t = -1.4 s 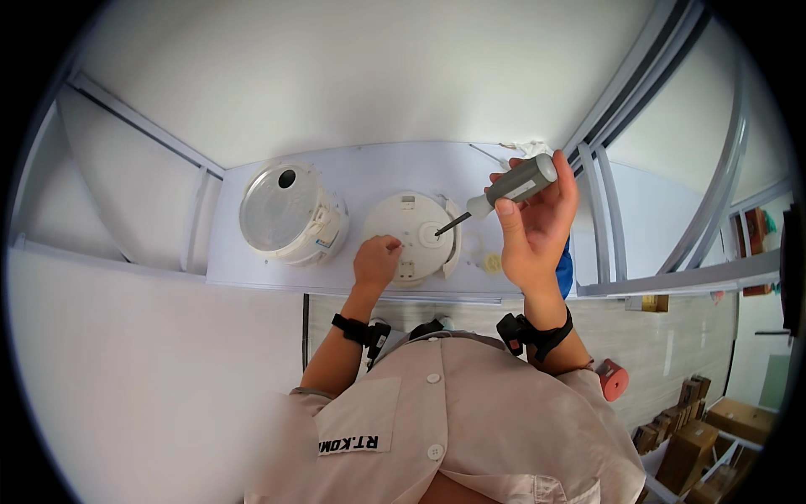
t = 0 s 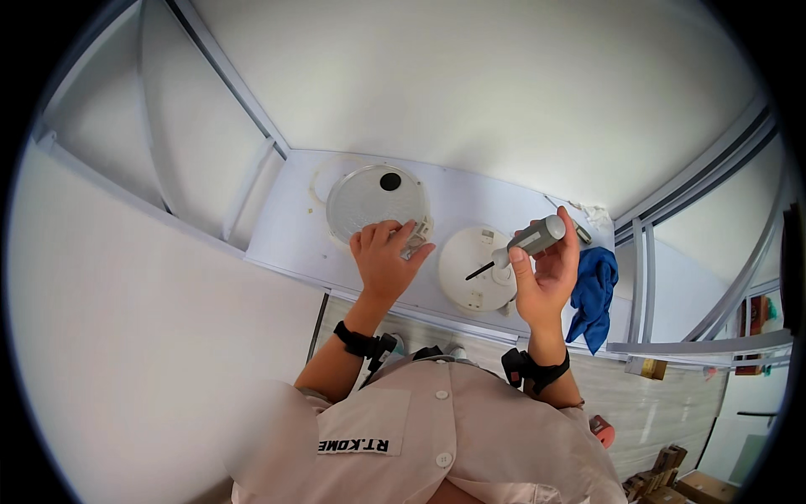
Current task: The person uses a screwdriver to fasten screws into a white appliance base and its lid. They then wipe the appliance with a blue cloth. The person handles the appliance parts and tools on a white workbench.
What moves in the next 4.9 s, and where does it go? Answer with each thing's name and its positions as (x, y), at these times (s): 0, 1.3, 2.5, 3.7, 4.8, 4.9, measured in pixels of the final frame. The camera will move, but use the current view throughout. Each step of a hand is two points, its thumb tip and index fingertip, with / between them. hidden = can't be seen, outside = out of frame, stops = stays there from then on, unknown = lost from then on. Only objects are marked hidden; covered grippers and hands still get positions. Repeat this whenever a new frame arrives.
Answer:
grey-handled screwdriver: (523, 246) (394, 239) (361, 235) (365, 226) (357, 225) (357, 224)
round metal inner lid: (377, 205) (351, 206) (355, 208) (369, 205) stops
left hand: (426, 245)/(413, 227) (381, 265)/(382, 255) (384, 280)/(383, 251) (385, 273)/(388, 241) stops
right hand: (512, 251)/(557, 208) (384, 249)/(431, 206) (355, 248)/(368, 208) (368, 237)/(370, 199) (360, 238)/(357, 203) (357, 240)/(356, 205)

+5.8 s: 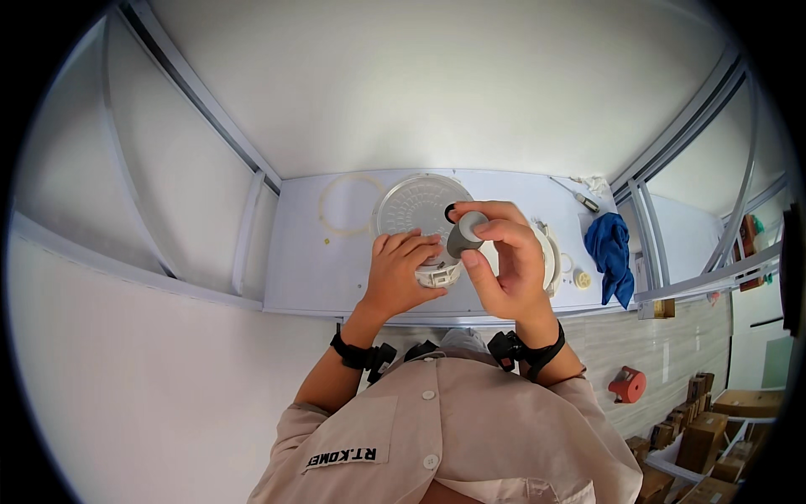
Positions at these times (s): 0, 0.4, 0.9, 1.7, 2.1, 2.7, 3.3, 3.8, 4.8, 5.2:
grey-handled screwdriver: (462, 238) (469, 235) (469, 241) (467, 229) (466, 221) (568, 230) (629, 223) (624, 210) (607, 211) (576, 212)
left hand: (439, 289)/(439, 250) (438, 289)/(438, 251) (441, 284)/(437, 253) (436, 267)/(435, 261) (438, 267)/(431, 260) (463, 252)/(465, 247) (533, 256)/(532, 252) (498, 264)/(494, 261) (512, 251)/(511, 243) (483, 241)/(481, 232)
right hand: (461, 255)/(474, 227) (452, 250)/(489, 218) (472, 252)/(476, 216) (452, 251)/(476, 186) (459, 240)/(478, 176) (585, 228)/(626, 204) (640, 217)/(665, 203) (629, 206)/(648, 181) (611, 208)/(631, 177) (572, 220)/(591, 179)

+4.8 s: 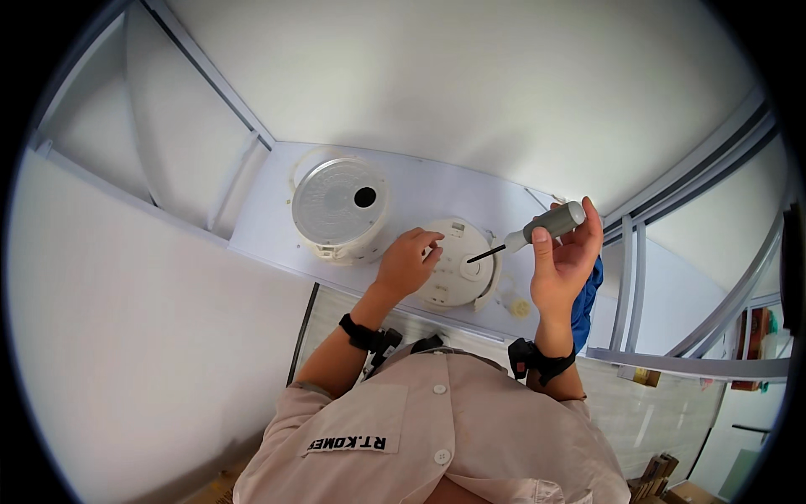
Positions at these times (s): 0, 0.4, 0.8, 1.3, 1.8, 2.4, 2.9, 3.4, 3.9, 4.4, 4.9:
grey-handled screwdriver: (533, 232) (474, 221) (435, 221) (392, 215) (382, 215) (364, 211) (340, 203) (339, 209) (344, 201) (337, 210) (339, 207)
left hand: (437, 252)/(439, 243) (390, 232)/(386, 222) (383, 232)/(376, 225) (367, 241)/(363, 235) stops
right hand: (536, 230)/(584, 199) (466, 229)/(507, 187) (428, 232)/(466, 187) (387, 226)/(419, 177) (377, 227)/(406, 178) (352, 224)/(376, 175) (337, 215)/(337, 160) (339, 224)/(328, 168) (348, 208)/(338, 164) (344, 221)/(325, 186) (351, 218)/(331, 179)

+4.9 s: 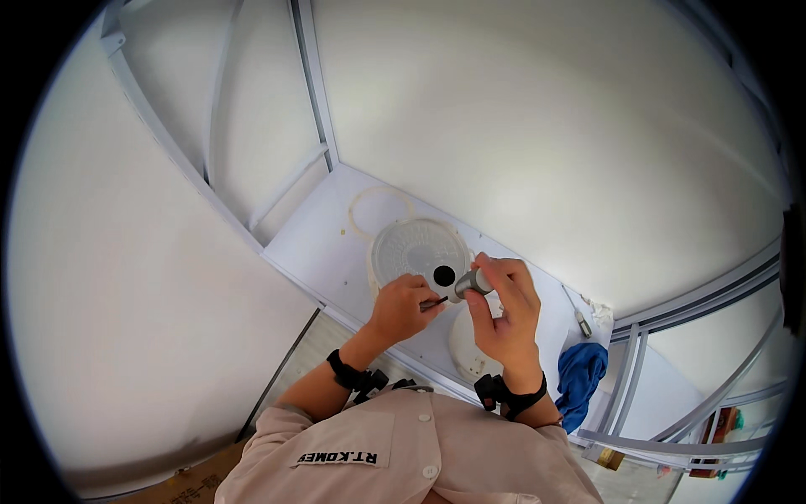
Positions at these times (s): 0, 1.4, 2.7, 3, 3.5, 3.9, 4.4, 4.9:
grey-handled screwdriver: (466, 286) (469, 286) (473, 282) (478, 280) (481, 279) (476, 280) (478, 270) (496, 273)
right hand: (467, 297)/(473, 261) (465, 296)/(480, 256) (472, 288)/(497, 241) (480, 291)/(502, 246) (482, 289)/(503, 252) (478, 288)/(493, 254) (474, 281)/(497, 236) (488, 275)/(531, 229)

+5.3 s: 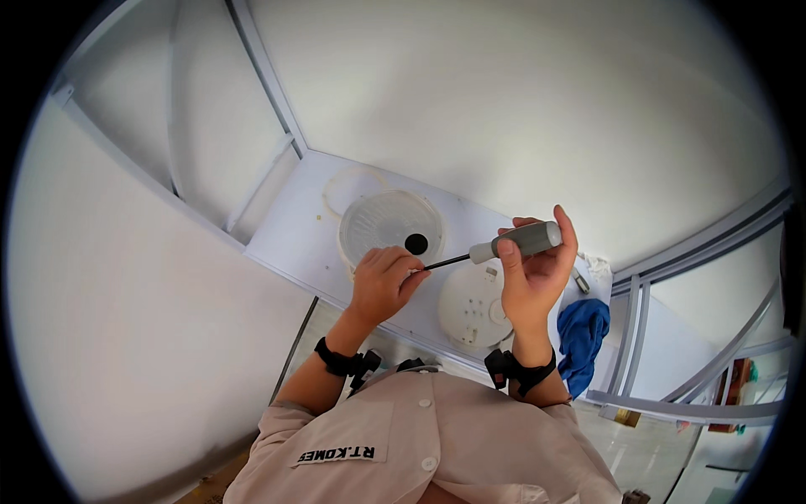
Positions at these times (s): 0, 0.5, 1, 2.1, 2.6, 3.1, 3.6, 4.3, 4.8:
grey-handled screwdriver: (501, 247) (575, 283) (585, 309) (581, 309) (479, 288) (420, 279) (413, 276) (406, 301) (490, 324)
round metal inner lid: (392, 233) (387, 234) (387, 234) (387, 234) (390, 232) (393, 236) (395, 233) (353, 251) (423, 260)
left hand: (426, 273)/(417, 269) (478, 289)/(474, 284) (479, 300)/(480, 296) (483, 297)/(483, 293) (393, 271)/(393, 264) (373, 284)/(372, 275) (371, 276)/(371, 270) (334, 239)/(325, 198) (386, 265)/(387, 225)
right hand: (499, 244)/(553, 207) (580, 273)/(626, 265) (580, 303)/(620, 285) (574, 300)/(600, 271) (462, 294)/(468, 269) (403, 287)/(413, 261) (393, 282)/(405, 256) (393, 285)/(402, 269) (467, 299)/(488, 293)

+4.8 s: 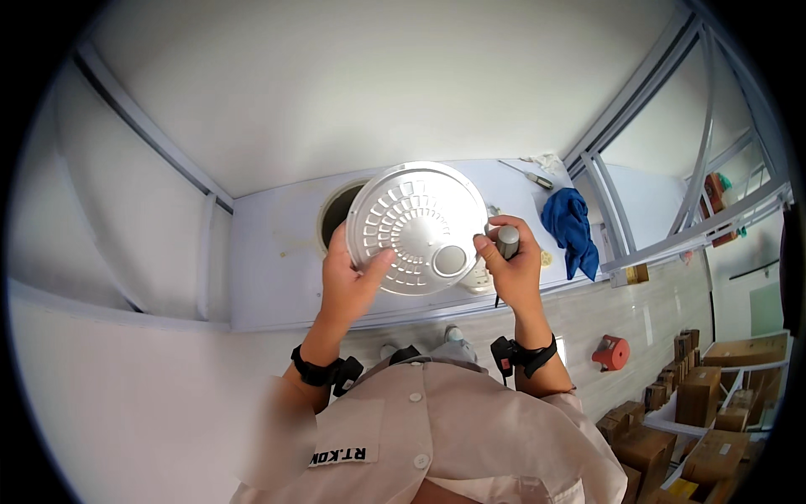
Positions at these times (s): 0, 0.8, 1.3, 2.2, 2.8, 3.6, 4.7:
grey-handled screwdriver: (506, 249) (510, 249) (497, 248) (495, 248) (511, 233) (451, 257) (446, 285)
white rice cooker body: (343, 227) (343, 227) (343, 227) (343, 227) (343, 227) (373, 232) (390, 228)
round metal inner lid: (417, 228) (467, 247) (461, 246) (462, 246) (475, 242) stops
left hand: (388, 251)/(366, 215) (451, 258)/(423, 234) (442, 259)/(420, 243) (447, 259)/(425, 246) (469, 261)/(454, 242) (376, 292)/(359, 256) (400, 291)/(415, 252)
right hand: (475, 240)/(487, 225) (498, 253)/(503, 229) (489, 255)/(491, 231) (489, 253)/(492, 227) (500, 239)/(501, 206) (445, 275)/(426, 227) (418, 295)/(441, 264)

